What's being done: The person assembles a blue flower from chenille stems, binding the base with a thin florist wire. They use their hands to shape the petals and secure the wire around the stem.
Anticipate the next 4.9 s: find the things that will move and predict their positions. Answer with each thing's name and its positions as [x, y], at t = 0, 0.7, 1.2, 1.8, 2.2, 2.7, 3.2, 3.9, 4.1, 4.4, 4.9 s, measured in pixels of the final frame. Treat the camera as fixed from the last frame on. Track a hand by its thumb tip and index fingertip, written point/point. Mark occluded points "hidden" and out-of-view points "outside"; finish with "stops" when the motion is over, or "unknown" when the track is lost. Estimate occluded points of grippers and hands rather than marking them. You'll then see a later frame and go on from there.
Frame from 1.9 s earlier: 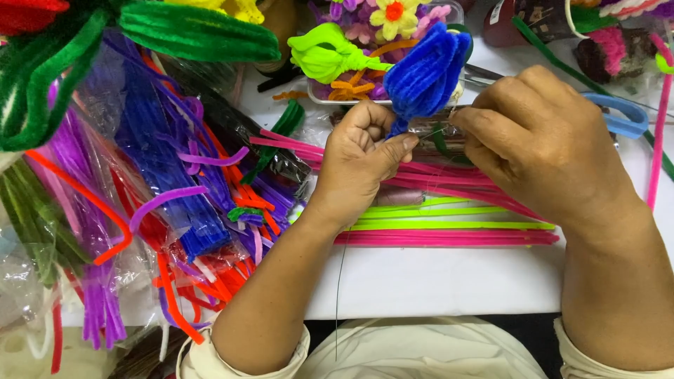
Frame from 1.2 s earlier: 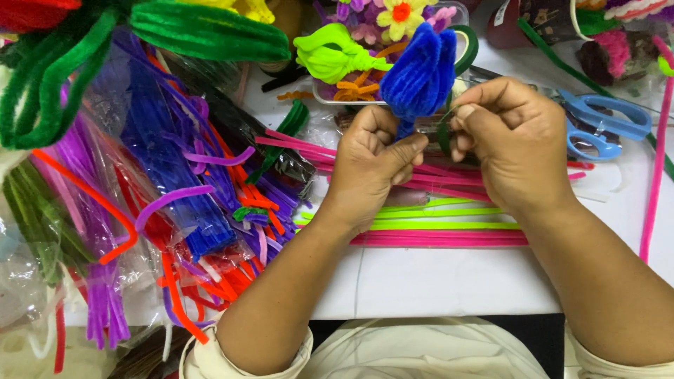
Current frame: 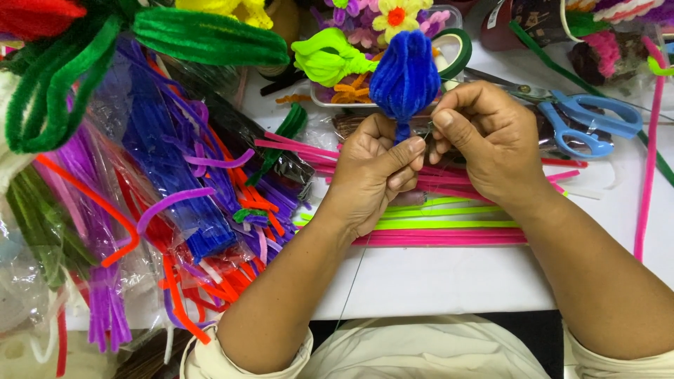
blue chenille flower: [404, 78] [387, 67] [382, 56] [371, 53] [369, 60] [369, 57] [343, 50] [385, 66] [386, 67] [406, 85] [415, 69]
thin florist wire: [364, 251] [417, 216] [384, 211] [370, 222] [371, 228] [392, 220] [369, 229] [380, 222] [379, 218] [385, 220] [425, 223]
left hand: [421, 143]/[396, 139] [412, 127]/[400, 123] [383, 112]/[389, 116] [387, 109]/[397, 97] [394, 119]/[391, 106] [398, 117]/[391, 103] [373, 107]/[373, 106] [404, 123]/[409, 109] [405, 125]/[401, 104] [414, 133]/[411, 105] [409, 129]/[403, 95]
right hand: [438, 114]/[439, 114] [470, 86]/[459, 85] [445, 80]/[453, 79] [413, 62]/[433, 66] [397, 73]/[413, 78] [393, 74]/[405, 78] [388, 111]/[401, 74] [432, 98]/[453, 101] [419, 106]/[439, 110] [434, 100]/[448, 113] [444, 109]/[441, 130]

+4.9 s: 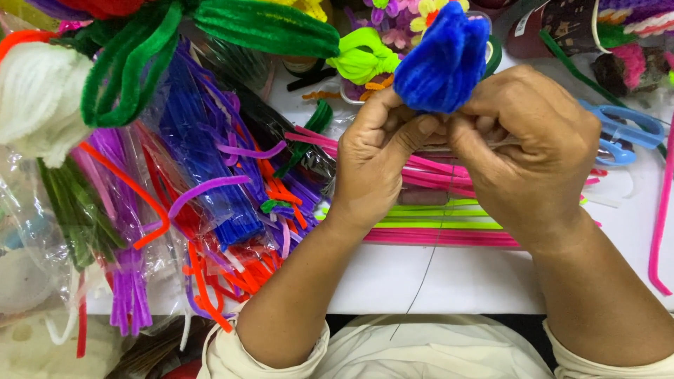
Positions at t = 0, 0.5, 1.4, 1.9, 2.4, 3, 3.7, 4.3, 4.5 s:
blue chenille flower: [440, 65] [426, 68] [405, 69] [395, 67] [379, 66] [374, 88] [380, 83] [390, 73] [381, 69]
thin florist wire: [443, 216] [439, 218] [454, 219] [453, 223] [418, 223] [432, 145] [435, 106] stops
left hand: [431, 124]/[427, 90] [424, 119]/[417, 109] [417, 117]/[401, 118] [407, 114]/[395, 107] [394, 105]/[385, 107] [421, 108]/[422, 114] [420, 121]/[423, 100] [420, 123]/[423, 110] [415, 116]/[428, 111]
right hand: [468, 105]/[465, 124] [448, 108]/[447, 121] [434, 102]/[425, 102] [423, 116]/[420, 118] [396, 125]/[406, 111] [429, 128]/[429, 112] [435, 137]/[439, 125] [445, 121]/[450, 121] [447, 117]/[454, 119]

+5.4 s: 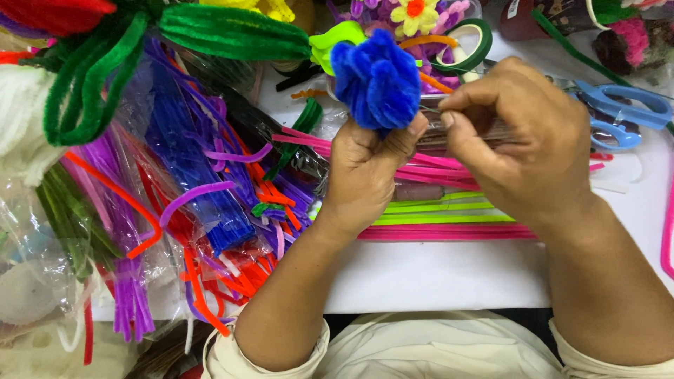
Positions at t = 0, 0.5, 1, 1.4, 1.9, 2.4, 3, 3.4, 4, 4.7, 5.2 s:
blue chenille flower: [377, 82] [416, 86] [427, 94] [422, 60] [428, 80] [406, 72] [432, 84] [446, 89] [417, 75] [413, 68] [428, 68]
thin florist wire: [434, 114] [507, 220] [517, 220] [515, 209] [462, 227] [501, 227] [476, 223] [453, 222] [417, 221] [440, 217] [475, 216]
left hand: [419, 124]/[407, 132] [445, 135]/[449, 126] [447, 139]/[451, 133] [418, 118]/[423, 126] [445, 135]/[447, 118] [430, 125]/[439, 115] [451, 142]/[469, 127] [458, 146]/[458, 126] [440, 132]/[445, 116] [432, 125]/[437, 102] [430, 130]/[435, 117]
right hand: [452, 110]/[453, 108] [450, 120]/[440, 120] [457, 130]/[445, 126] [491, 96]/[496, 91] [481, 83]/[494, 105] [471, 85]/[475, 78] [485, 85]/[489, 85] [492, 79]/[511, 103] [438, 107]/[456, 111] [431, 114]/[446, 114] [434, 119]/[437, 117]

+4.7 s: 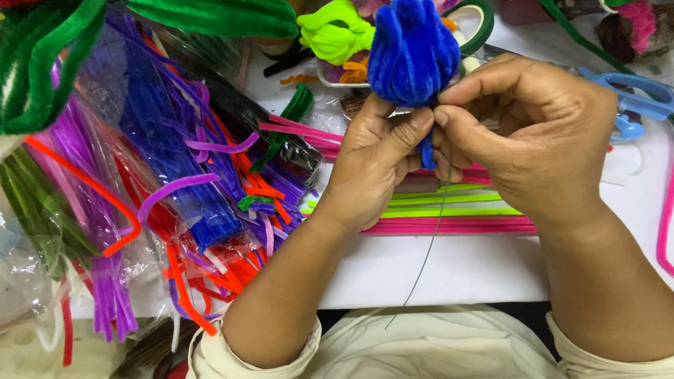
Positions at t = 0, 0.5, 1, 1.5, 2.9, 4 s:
blue chenille flower: [413, 56] [429, 55] [444, 63] [428, 58] [457, 64] [453, 60]
thin florist wire: [440, 214] [476, 213] [473, 206] [476, 210] [488, 235] [459, 200]
left hand: [432, 117]/[437, 93] [431, 122]/[436, 108] [440, 128]/[446, 110] [424, 120]/[437, 122] [435, 125]/[441, 97] [426, 114]/[428, 90]
right hand: [432, 105]/[448, 105] [435, 111]/[438, 108] [477, 85]/[491, 81] [474, 96]/[470, 101] [455, 102]/[465, 94] [475, 84]/[478, 85]

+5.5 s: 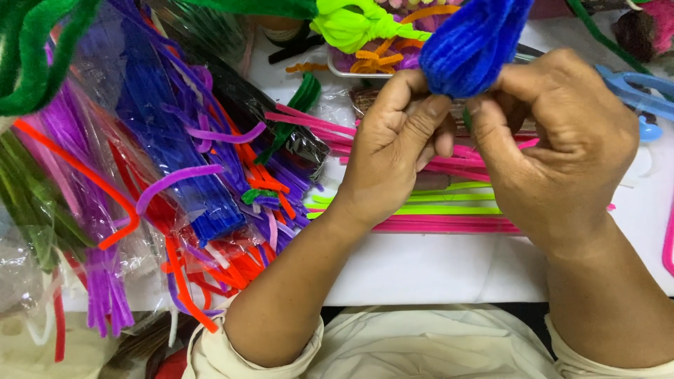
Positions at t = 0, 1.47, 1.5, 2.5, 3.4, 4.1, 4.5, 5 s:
blue chenille flower: [472, 48] [466, 63] [466, 63] [471, 68] [463, 71] [453, 51] [459, 51] [496, 73]
thin florist wire: [491, 237] [473, 207] [472, 208] [478, 207] [480, 201] [408, 207] [379, 228] [369, 238]
left hand: [443, 100]/[454, 91] [438, 107]/[444, 99] [439, 107]/[444, 100] [442, 108]/[451, 94] [438, 118]/[437, 120] [424, 100]/[429, 96] [428, 106]/[439, 112] [447, 124]/[464, 112]
right hand: [484, 82]/[476, 85] [474, 75]/[471, 79] [473, 72]/[472, 80] [491, 78]/[507, 81] [472, 89]/[473, 96] [428, 93]/[429, 92] [432, 117]/[450, 80] [600, 81]/outside

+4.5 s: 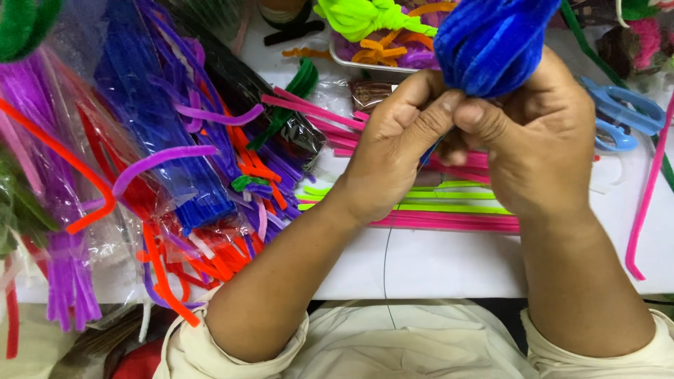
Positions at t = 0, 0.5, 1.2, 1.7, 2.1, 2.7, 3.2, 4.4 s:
blue chenille flower: [493, 46] [521, 74] [501, 56] [489, 51] [496, 49] [514, 92] [508, 94] [515, 88]
thin florist wire: [393, 223] [377, 234] [386, 232] [397, 232] [399, 235] [394, 239] [391, 237] [407, 218]
left hand: [456, 101]/[462, 108] [467, 122]/[482, 111] [464, 107]/[475, 99] [459, 105]/[468, 92] [458, 102]/[462, 100] [474, 123]/[473, 100] [473, 124]/[472, 101] [466, 110]/[481, 116]
right hand: [460, 113]/[476, 76] [662, 84]/outside [601, 55]/[571, 41] [497, 76]/[501, 91] [493, 87]/[509, 84] [556, 56]/[594, 55] [532, 61]/[581, 60] [581, 35]/[570, 39]

